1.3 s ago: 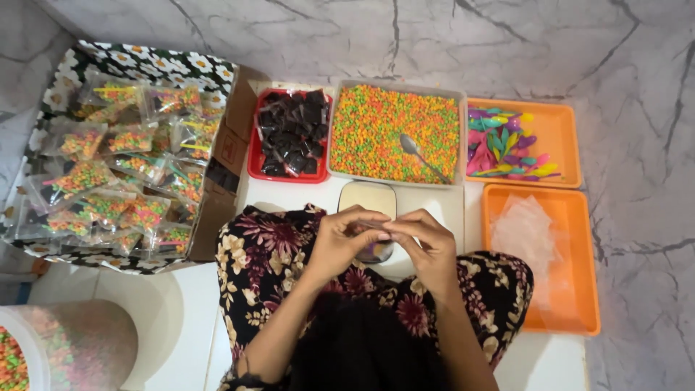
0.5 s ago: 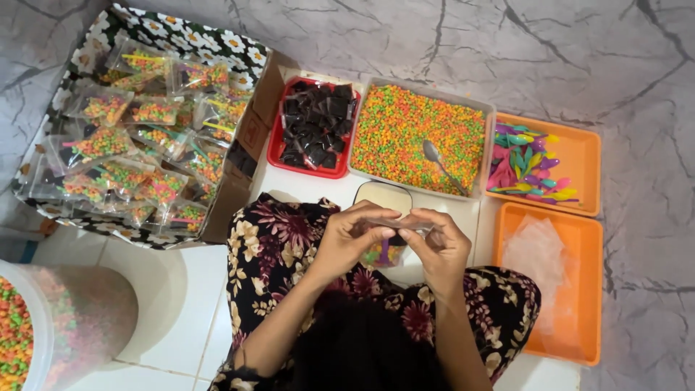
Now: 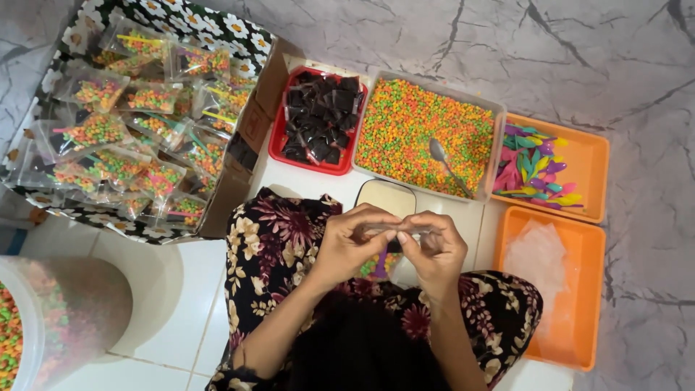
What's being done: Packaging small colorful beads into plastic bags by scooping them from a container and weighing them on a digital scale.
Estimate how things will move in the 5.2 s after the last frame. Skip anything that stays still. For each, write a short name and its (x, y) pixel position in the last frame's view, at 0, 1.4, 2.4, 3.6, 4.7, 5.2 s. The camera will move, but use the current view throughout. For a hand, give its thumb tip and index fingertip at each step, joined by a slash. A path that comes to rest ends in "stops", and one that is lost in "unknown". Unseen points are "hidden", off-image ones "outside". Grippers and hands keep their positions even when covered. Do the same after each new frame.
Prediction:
bead bag with purple spoon: (380, 258) (156, 135) stops
clear plastic zip bag: hidden hidden hidden hidden (471, 245) (412, 245)
left hand: (396, 236)/(399, 220) (102, 120)/(66, 124) (320, 213)/(319, 211) (373, 239)/(371, 224) (454, 247)/(447, 203) (412, 253)/(408, 226)
right hand: (398, 234)/(413, 220) (439, 224)/(445, 221) (463, 226)/(471, 217) (577, 272)/(589, 263) (531, 254)/(546, 252) (430, 242)/(430, 235)

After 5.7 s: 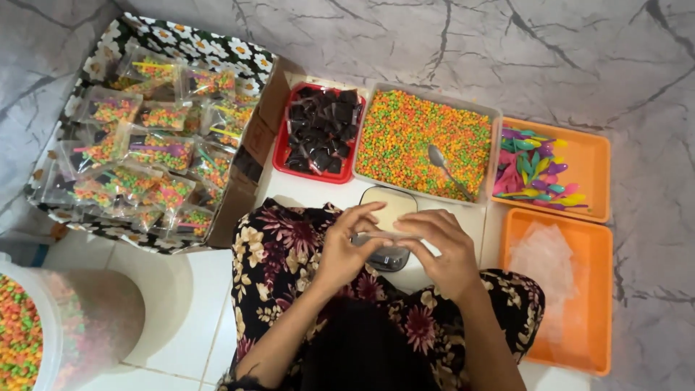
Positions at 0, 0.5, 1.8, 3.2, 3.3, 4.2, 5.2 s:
clear plastic zip bag: (387, 239) (382, 230) (440, 224) (479, 198) (474, 198) (409, 238) (362, 191)
left hand: (393, 244)/(386, 206) (386, 237)/(378, 196) (449, 250)/(459, 222) (491, 220)/(489, 182) (485, 220)/(482, 182) (420, 256)/(431, 217) (382, 203)/(369, 175)
right hand: (396, 239)/(391, 226) (391, 229)/(394, 230) (452, 233)/(462, 241) (522, 186)/(524, 183) (528, 190)/(534, 187) (427, 239)/(415, 234) (463, 191)/(461, 186)

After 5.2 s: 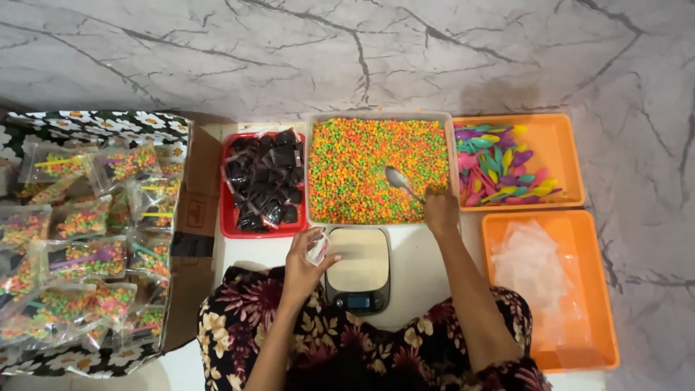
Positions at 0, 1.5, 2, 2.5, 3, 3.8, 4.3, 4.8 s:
clear plastic zip bag: (317, 249) (347, 212) (375, 178) (351, 185) (332, 203) (374, 172) (332, 186) (354, 192)
metal spoon: (408, 188) (409, 171) (416, 157) (424, 161) (405, 197) (389, 163) (422, 193) (417, 172)
left hand: (341, 257)/(322, 227) (368, 226)/(349, 189) (390, 198)/(375, 156) (373, 197)/(353, 166) (362, 213)/(333, 180) (387, 180)/(375, 145) (355, 194)/(331, 165) (373, 206)/(353, 171)
right hand: (432, 202)/(429, 197) (442, 156)/(441, 148) (449, 134)/(447, 121) (453, 167)/(451, 152) (417, 189)/(416, 184) (401, 162)/(392, 144) (441, 179)/(443, 170) (468, 154)/(467, 147)

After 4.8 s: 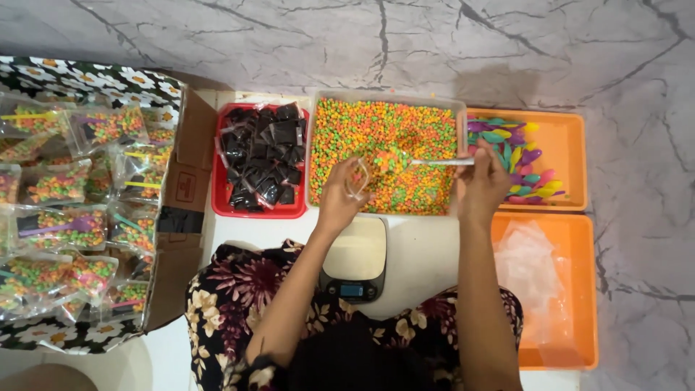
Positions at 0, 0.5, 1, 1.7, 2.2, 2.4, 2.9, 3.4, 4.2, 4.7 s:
clear plastic zip bag: (357, 179) (378, 167) (345, 214) (346, 276) (359, 259) (346, 264) (346, 264) (351, 260) (272, 221) (242, 203)
metal spoon: (426, 163) (430, 160) (414, 196) (402, 200) stops
small pink plastic spoon: hidden hidden (350, 209) (354, 274) (361, 261) (349, 269) (349, 269) (353, 263) hidden hidden
left hand: (376, 195)/(358, 157) (391, 183)/(379, 138) (323, 186)/(342, 166) (333, 245)/(329, 216) (301, 268)/(297, 255) (303, 269)/(297, 256) (303, 271)/(300, 268) (307, 272)/(306, 263) (233, 211)/(230, 203) (269, 206)/(253, 196)
right hand: (482, 150)/(482, 142) (461, 168)/(468, 150) (440, 205)/(455, 193) (376, 255)/(383, 229) (393, 257)/(404, 247) (389, 258)/(394, 248) (408, 260)/(414, 250) (383, 257)/(392, 247) (321, 216)/(323, 210) (286, 198)/(284, 193)

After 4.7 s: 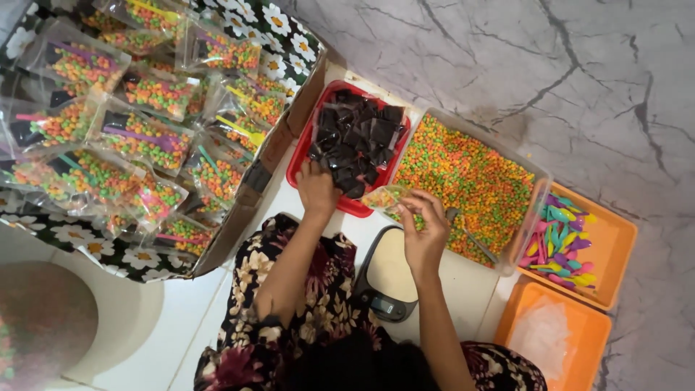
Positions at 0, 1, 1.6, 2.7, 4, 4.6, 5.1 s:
clear plastic zip bag: (388, 200) (430, 313) (447, 351) (423, 330) (416, 336) (416, 343) (408, 345)
small dark sachet: (323, 168) (435, 316) (449, 355) (434, 348) (431, 362) (436, 375) (428, 371)
left hand: (339, 192)/(326, 176) (449, 312)/(447, 301) (469, 353)/(469, 346) (430, 334)/(430, 331) (433, 352)/(440, 332) (444, 371)/(454, 357) (437, 373)/(442, 362)
right hand: (401, 204)/(402, 199) (421, 305)/(442, 303) (450, 347)/(473, 352) (435, 354)/(450, 363) (440, 375)/(450, 358) (436, 379)/(440, 363) (434, 365)/(454, 344)

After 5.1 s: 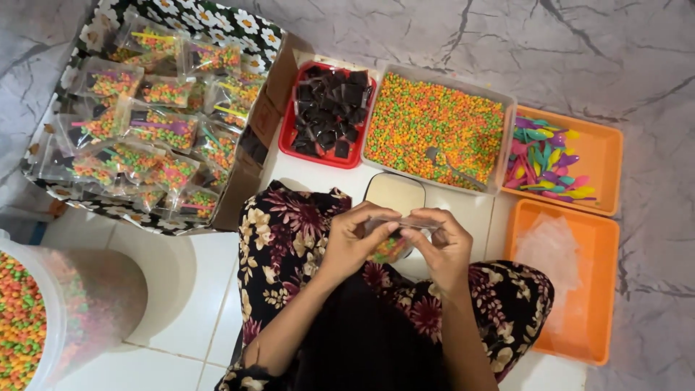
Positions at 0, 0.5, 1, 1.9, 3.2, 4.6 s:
clear plastic zip bag: (392, 241) (391, 241) (376, 202) (222, 63) stops
small dark sachet: (395, 232) (378, 223) hidden hidden hidden hidden
empty clear plastic bag: hidden hidden hidden hidden (572, 253) (450, 216)
left hand: (399, 228)/(401, 216) (398, 227)/(394, 215) (345, 200)/(346, 189) (168, 57)/(136, 46) (353, 233)/(348, 215) (454, 224)/(440, 189)
right hand: (402, 231)/(414, 210) (399, 224)/(409, 209) (390, 198)/(396, 181) (379, 185)/(380, 184) (579, 252)/(585, 248) (467, 242)/(476, 230)

